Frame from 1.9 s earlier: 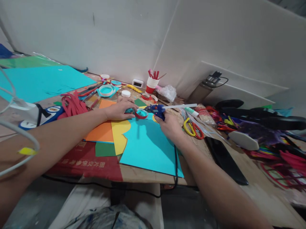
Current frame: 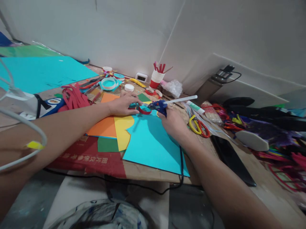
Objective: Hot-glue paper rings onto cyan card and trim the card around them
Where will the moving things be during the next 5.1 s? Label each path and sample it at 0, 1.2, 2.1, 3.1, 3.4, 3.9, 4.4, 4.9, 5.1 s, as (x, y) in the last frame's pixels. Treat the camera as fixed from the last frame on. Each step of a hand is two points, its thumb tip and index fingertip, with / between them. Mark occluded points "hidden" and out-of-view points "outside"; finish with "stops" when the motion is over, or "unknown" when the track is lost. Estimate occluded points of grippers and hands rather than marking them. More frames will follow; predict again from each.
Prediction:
blue hot glue gun: (159, 106) (156, 105) (156, 105) (163, 104) (163, 105) (164, 104) stops
left hand: (138, 112)/(142, 105) (139, 113)/(142, 106) (139, 113)/(142, 105) (139, 102)/(139, 98) (123, 94)/(123, 96) (120, 99)/(122, 100) (123, 99)/(125, 99) (127, 100)/(127, 100) (129, 99)/(127, 100)

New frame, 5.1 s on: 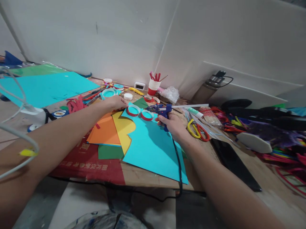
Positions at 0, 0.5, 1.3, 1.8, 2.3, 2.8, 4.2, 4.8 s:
blue hot glue gun: (163, 111) (166, 108) (164, 109) (155, 105) (152, 109) (149, 112) stops
cyan card with cut edge: (154, 147) (157, 148) (163, 152) (165, 153) (162, 153) stops
left hand: (129, 108)/(127, 108) (129, 107)/(128, 108) (139, 118)/(140, 107) (136, 117)/(140, 107) stops
right hand: (158, 116)/(157, 119) (161, 113)/(160, 117) (160, 116)/(161, 116) (153, 112)/(153, 112) (150, 115)/(148, 112) (149, 117)/(149, 115) stops

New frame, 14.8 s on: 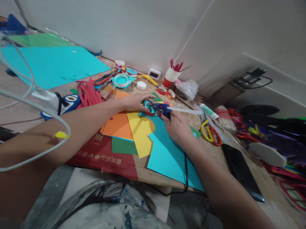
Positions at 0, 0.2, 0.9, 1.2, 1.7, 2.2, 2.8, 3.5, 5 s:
red and cyan paper ring: (150, 109) (150, 108) (150, 109) (150, 109) (150, 109) (150, 108) (150, 108) (149, 108) (144, 101)

